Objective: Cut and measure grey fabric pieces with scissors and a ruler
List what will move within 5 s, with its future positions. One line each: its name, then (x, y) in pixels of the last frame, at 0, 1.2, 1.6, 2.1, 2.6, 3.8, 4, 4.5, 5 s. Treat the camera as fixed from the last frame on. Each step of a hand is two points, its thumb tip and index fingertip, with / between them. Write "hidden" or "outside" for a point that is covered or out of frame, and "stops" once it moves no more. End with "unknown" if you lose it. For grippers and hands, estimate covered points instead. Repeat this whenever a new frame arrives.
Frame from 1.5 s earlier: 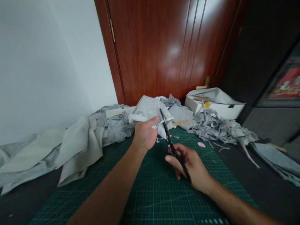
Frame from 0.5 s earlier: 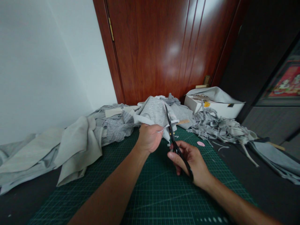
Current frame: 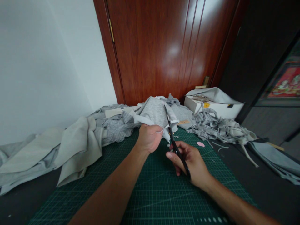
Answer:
light grey fabric piece: (155, 114) (158, 116) (159, 117) (159, 117) (157, 120) (159, 121) (159, 121) (160, 122) (161, 122)
left hand: (167, 128)/(161, 102) (165, 135)/(163, 105) (167, 136)/(166, 108) (167, 136)/(165, 107) (157, 111)/(157, 107) (157, 116)/(156, 106) (158, 115)/(159, 107) (159, 119)/(160, 111) (161, 120)/(163, 113)
right hand: (163, 156)/(169, 152) (166, 154)/(171, 150) (167, 152)/(172, 150) (167, 150)/(172, 150) (163, 157)/(169, 154) (161, 165)/(166, 156) (162, 163)/(167, 156) (164, 161)/(168, 155) (165, 159)/(169, 154)

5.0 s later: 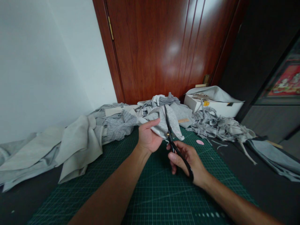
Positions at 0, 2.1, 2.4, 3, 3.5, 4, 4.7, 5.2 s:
black scissors: (172, 141) (169, 142) (167, 146) (167, 146) (168, 143) stops
light grey fabric piece: (161, 121) (155, 118) (153, 119) (156, 119) (158, 120) stops
left hand: (161, 119)/(162, 111) (156, 119)/(153, 108) (152, 109)/(151, 107) (151, 114)/(153, 109) (155, 116)/(157, 110) (156, 116)/(158, 111) stops
right hand: (164, 157)/(168, 152) (161, 159)/(167, 154) (159, 164)/(165, 157) (163, 162)/(164, 156) (164, 160)/(166, 155) (165, 157)/(167, 153) (163, 157)/(167, 153) (163, 157)/(167, 154)

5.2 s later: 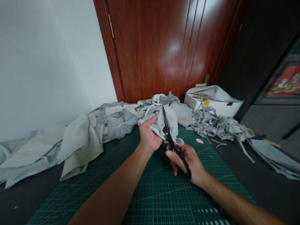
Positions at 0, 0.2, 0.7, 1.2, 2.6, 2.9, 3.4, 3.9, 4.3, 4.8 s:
light grey fabric piece: (160, 119) (160, 119) (157, 120) (155, 117) (156, 115) (156, 114) (157, 115) (158, 115) (159, 118) (157, 118)
left hand: (157, 116)/(160, 111) (157, 116)/(159, 111) (160, 114)/(156, 109) (157, 113)/(153, 107) (153, 126)/(151, 107) (156, 127)/(153, 109) (159, 128)/(157, 112) (160, 129)/(158, 113) (164, 115)/(159, 112) (158, 114)/(157, 112)

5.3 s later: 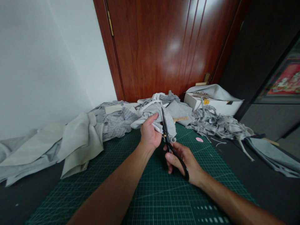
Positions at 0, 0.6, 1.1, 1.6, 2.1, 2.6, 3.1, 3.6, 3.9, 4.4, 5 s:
left hand: (158, 113)/(156, 111) (159, 113)/(158, 112) (160, 113)/(158, 112) (160, 113)/(157, 113) (160, 114)/(155, 112) (160, 115)/(155, 111) (160, 117)/(153, 108) (164, 123)/(159, 114) stops

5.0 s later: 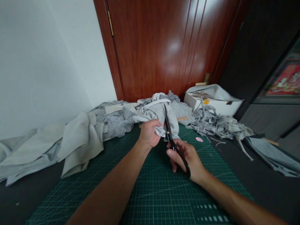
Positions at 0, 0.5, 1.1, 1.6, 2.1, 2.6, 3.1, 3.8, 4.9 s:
black scissors: (171, 138) (170, 137) (171, 137) (172, 136) (172, 136) (170, 139) (172, 136) (177, 135) (171, 136)
light grey fabric piece: (158, 115) (158, 115) (158, 114) (159, 116) (158, 116) (157, 116) (159, 117) (160, 130) (158, 140)
right hand: (163, 153)/(168, 150) (163, 152)/(167, 150) (162, 151)/(167, 150) (164, 150)/(169, 147) (164, 154)/(169, 148) (163, 153)/(167, 150) (164, 151)/(168, 148) (169, 146)/(171, 145) (165, 153)/(168, 149)

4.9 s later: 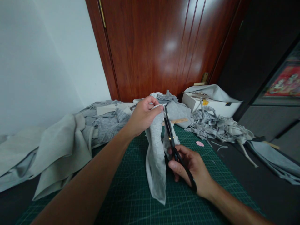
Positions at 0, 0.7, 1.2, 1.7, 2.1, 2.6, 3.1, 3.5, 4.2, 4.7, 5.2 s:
light grey fabric piece: (157, 150) (158, 151) (160, 154) stops
left hand: (165, 106)/(161, 109) (165, 102)/(159, 116) (165, 104)/(160, 119) (169, 111)/(167, 111) (167, 105)/(162, 119) stops
right hand: (165, 166)/(168, 159) (167, 168)/(168, 161) (169, 166)/(170, 160) (170, 161)/(171, 158) (169, 162)/(168, 156) (170, 160)/(170, 155) (169, 164)/(166, 155) (170, 163)/(168, 156) (168, 161)/(170, 156) (167, 159)/(169, 156) (166, 158)/(168, 155)

